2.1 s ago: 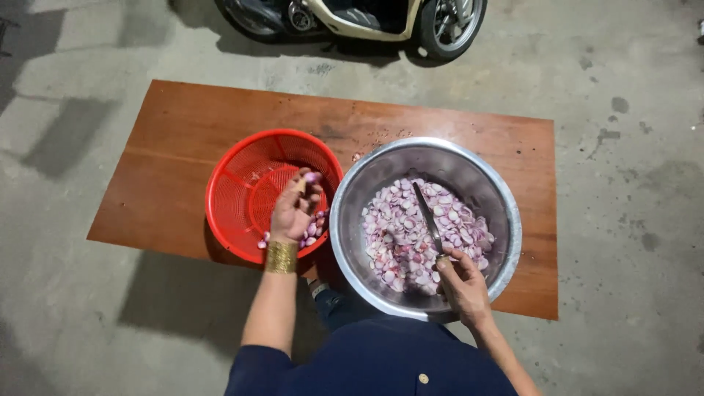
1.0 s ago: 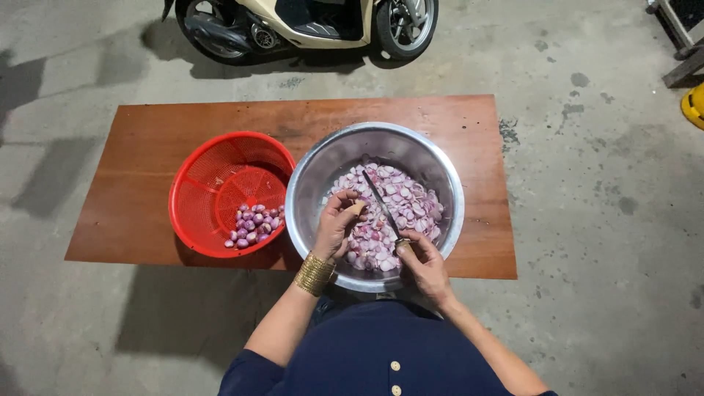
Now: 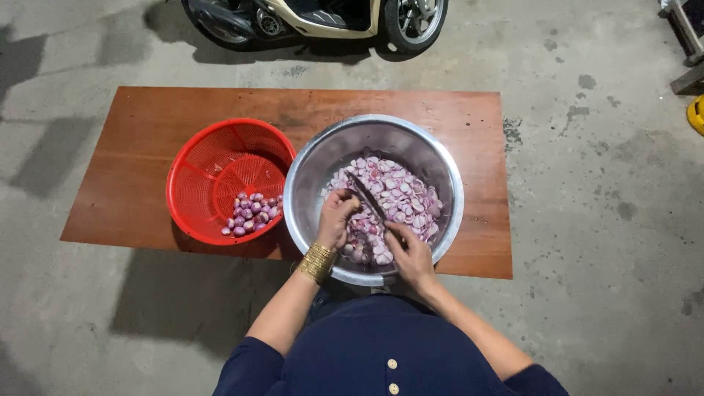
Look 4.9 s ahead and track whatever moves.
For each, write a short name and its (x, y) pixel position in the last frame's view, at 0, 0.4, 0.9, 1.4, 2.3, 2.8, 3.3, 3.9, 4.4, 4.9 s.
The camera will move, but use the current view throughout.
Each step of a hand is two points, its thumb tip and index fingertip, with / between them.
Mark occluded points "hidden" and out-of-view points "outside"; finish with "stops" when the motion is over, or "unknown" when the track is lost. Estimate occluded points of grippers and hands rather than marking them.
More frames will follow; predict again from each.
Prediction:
peeled purple shallot: (354, 197) (345, 194) (344, 196) (350, 197) (348, 190) (371, 200) (365, 195) (361, 192) (359, 193) (368, 197)

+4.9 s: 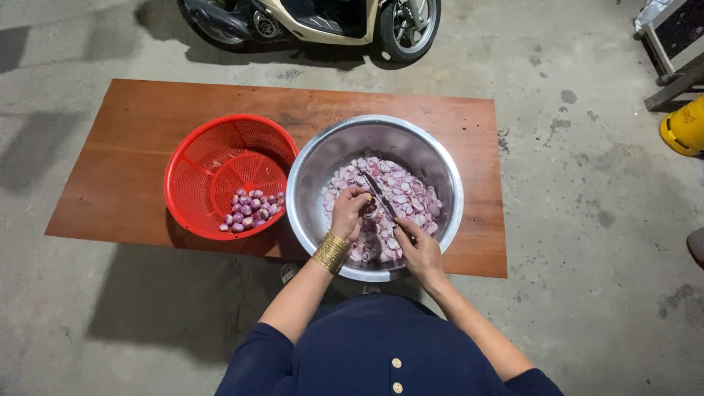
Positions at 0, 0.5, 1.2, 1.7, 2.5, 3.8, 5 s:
dark-bladed knife with wooden handle: (387, 207) (384, 208) (388, 204) (387, 201) (373, 192) (414, 225) (388, 215)
left hand: (368, 196)/(362, 190) (370, 197)/(363, 187) (274, 190)/(276, 185) (244, 199)/(241, 200) (344, 186)/(344, 180) (326, 186)/(331, 186) (343, 184)/(351, 174)
right hand: (397, 232)/(396, 219) (398, 235)/(397, 222) (399, 228)/(402, 219) (395, 226)/(398, 216) (383, 221)/(385, 207) (415, 251)/(419, 241) (388, 242)/(393, 234)

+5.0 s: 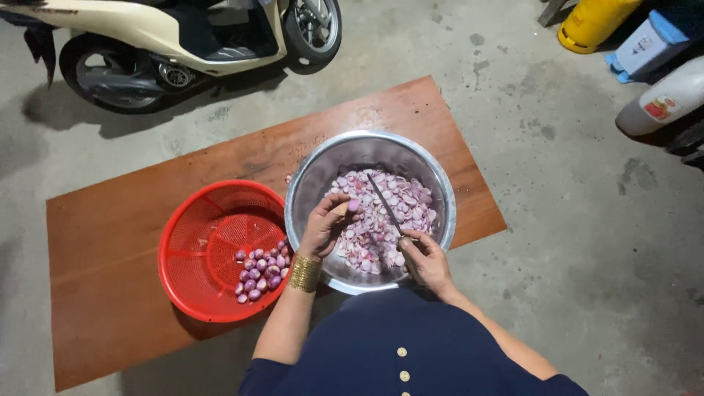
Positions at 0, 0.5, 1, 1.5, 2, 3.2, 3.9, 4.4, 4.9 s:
dark-bladed knife with wooden handle: (393, 218) (392, 222) (385, 214) (379, 213) (378, 216) (375, 211) (378, 208) (376, 220) (375, 216)
left hand: (345, 210)/(348, 198) (350, 214)/(352, 201) (351, 202)/(351, 195) (357, 206)/(357, 201) (351, 201)/(350, 203) (355, 202)/(352, 202) (361, 201)/(358, 201) (347, 200)/(347, 196) (350, 202)/(347, 201)
right hand: (404, 242)/(405, 233) (403, 250)/(403, 241) (397, 241)/(397, 230) (389, 238)/(388, 227) (388, 242)/(386, 229) (385, 233)/(382, 223) (389, 229)/(386, 219) (389, 245)/(386, 233) (386, 239)/(384, 227)

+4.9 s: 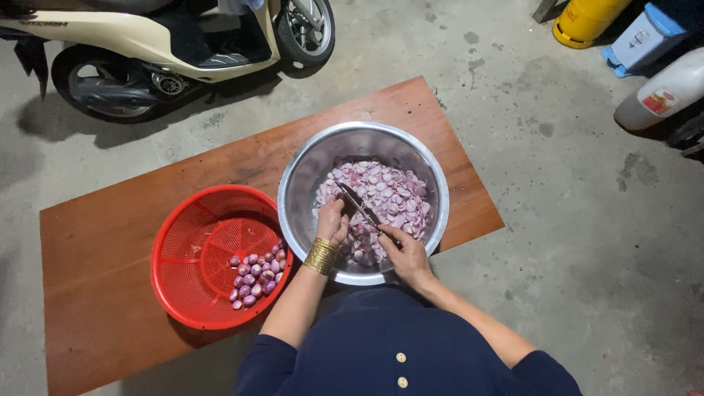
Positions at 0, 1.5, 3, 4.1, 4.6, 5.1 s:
peeled purple shallot: (341, 201) (357, 199) (346, 202) stops
left hand: (345, 203)/(343, 201) (360, 199)/(352, 195) (351, 206)/(346, 199) stops

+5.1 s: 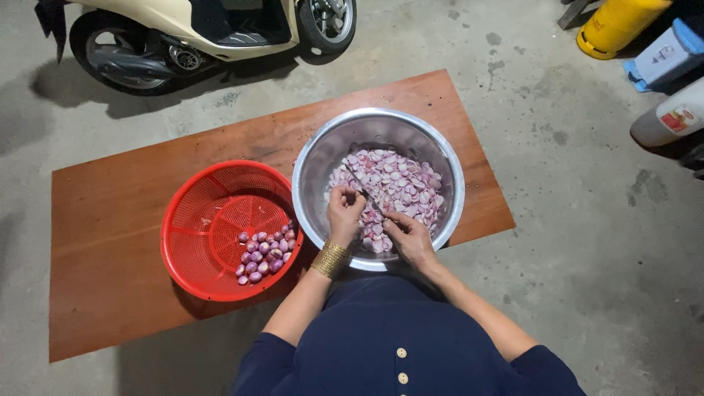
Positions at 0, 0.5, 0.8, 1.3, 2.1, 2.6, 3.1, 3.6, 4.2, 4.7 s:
dark-bladed knife with wooden handle: (373, 204) (371, 205) (373, 203) (381, 198) (390, 202) (391, 201) (418, 194) (405, 205) (396, 205) (388, 215)
peeled purple shallot: hidden hidden hidden hidden hidden hidden hidden hidden (320, 193) (357, 196)
left hand: (359, 197)/(352, 189) (358, 199)/(349, 191) (363, 201)/(355, 195) (378, 200)/(373, 176) (379, 221)/(379, 206) (386, 226)/(385, 207) (324, 217)/(325, 207) (246, 236)/(238, 236) (316, 197)/(318, 186) (361, 192)/(362, 191)
right hand: (387, 222)/(387, 212) (383, 227)/(382, 216) (384, 223)/(384, 213) (394, 228)/(407, 199) (405, 230)/(417, 198) (406, 225)/(418, 192) (432, 208)/(431, 201) (422, 217)/(417, 212) (413, 227)/(411, 218) (401, 247)/(403, 230)

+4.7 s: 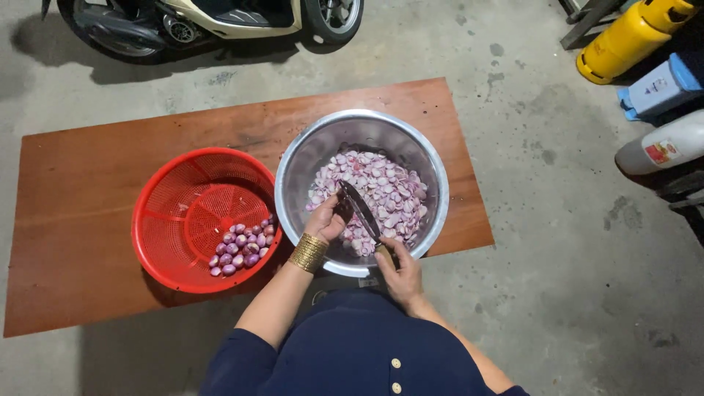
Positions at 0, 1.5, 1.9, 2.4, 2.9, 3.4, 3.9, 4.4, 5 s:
dark-bladed knife with wooden handle: (368, 221) (363, 218) (363, 217) (367, 208) (372, 217) (368, 217) (377, 208) (372, 220) (376, 213)
peeled purple shallot: (340, 197) (334, 197) (333, 195) (347, 197) (342, 191) (343, 194) (362, 205) (343, 193) (351, 192)
left hand: (345, 194)/(345, 193) (338, 194)/(337, 194) (344, 190)/(340, 191) (347, 194)/(344, 194) (347, 195)/(345, 190) (350, 192)/(350, 191) (362, 203)/(361, 203) (349, 195)/(347, 192) (356, 194)/(351, 189)
right hand: (377, 254)/(381, 237) (373, 251)/(375, 236) (373, 251)/(375, 236) (375, 237)/(377, 223) (381, 249)/(382, 234) (379, 248)/(381, 234) (384, 241)/(387, 227) (383, 254)/(385, 239) (384, 245)/(387, 232)

